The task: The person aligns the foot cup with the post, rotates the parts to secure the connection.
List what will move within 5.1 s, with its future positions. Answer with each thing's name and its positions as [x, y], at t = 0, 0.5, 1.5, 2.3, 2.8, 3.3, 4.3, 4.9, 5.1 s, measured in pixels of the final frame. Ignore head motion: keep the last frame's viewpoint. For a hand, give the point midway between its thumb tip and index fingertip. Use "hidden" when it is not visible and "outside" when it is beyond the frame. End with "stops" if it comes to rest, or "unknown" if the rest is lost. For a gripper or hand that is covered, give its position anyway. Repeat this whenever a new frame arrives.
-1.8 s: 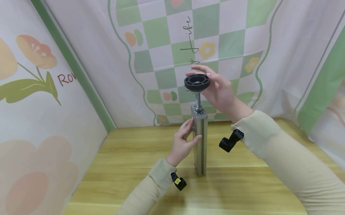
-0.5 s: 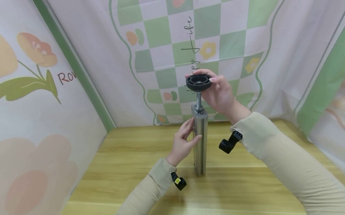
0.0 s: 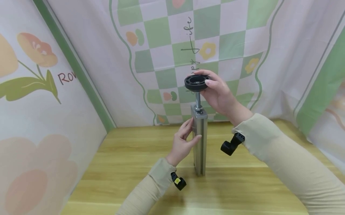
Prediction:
right hand: [206, 77] [208, 80] [204, 82] [207, 73] [206, 73] [204, 75] [203, 81] stops

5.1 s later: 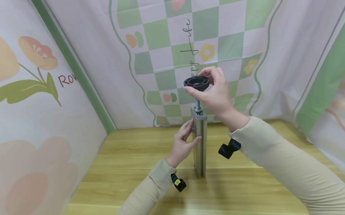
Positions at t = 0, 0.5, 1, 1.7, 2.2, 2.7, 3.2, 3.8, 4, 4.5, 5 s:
right hand: [199, 82] [207, 75] [203, 74] [202, 78] [202, 79] [202, 83] [199, 83] [200, 84] [201, 81] [203, 72] unknown

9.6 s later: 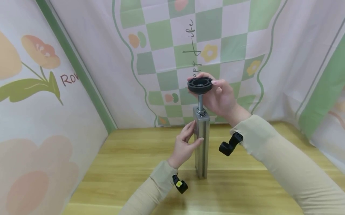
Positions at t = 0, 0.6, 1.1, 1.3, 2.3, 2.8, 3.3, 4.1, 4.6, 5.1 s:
right hand: [210, 81] [210, 81] [209, 84] [207, 84] [205, 87] [209, 72] [205, 81] [206, 83] stops

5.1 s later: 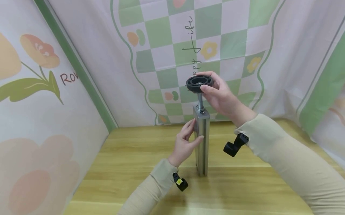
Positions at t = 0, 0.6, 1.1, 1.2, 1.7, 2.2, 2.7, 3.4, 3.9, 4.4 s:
black foot cup with threaded stem: [199, 86] [200, 85] [199, 85] [200, 85] [199, 86] [197, 88] [202, 87] [222, 105] [227, 130] hidden
silver aluminum post: [202, 140] [202, 141] [202, 141] [202, 141] [202, 141] [202, 140] [201, 140] [184, 145] [177, 148] hidden
left hand: [206, 127] [206, 127] [206, 127] [206, 127] [206, 127] [208, 132] [207, 137] [194, 144] [192, 148] unknown
right hand: [205, 81] [205, 82] [206, 83] [206, 82] [199, 81] [199, 87] [205, 87] [230, 105] [236, 129] unknown

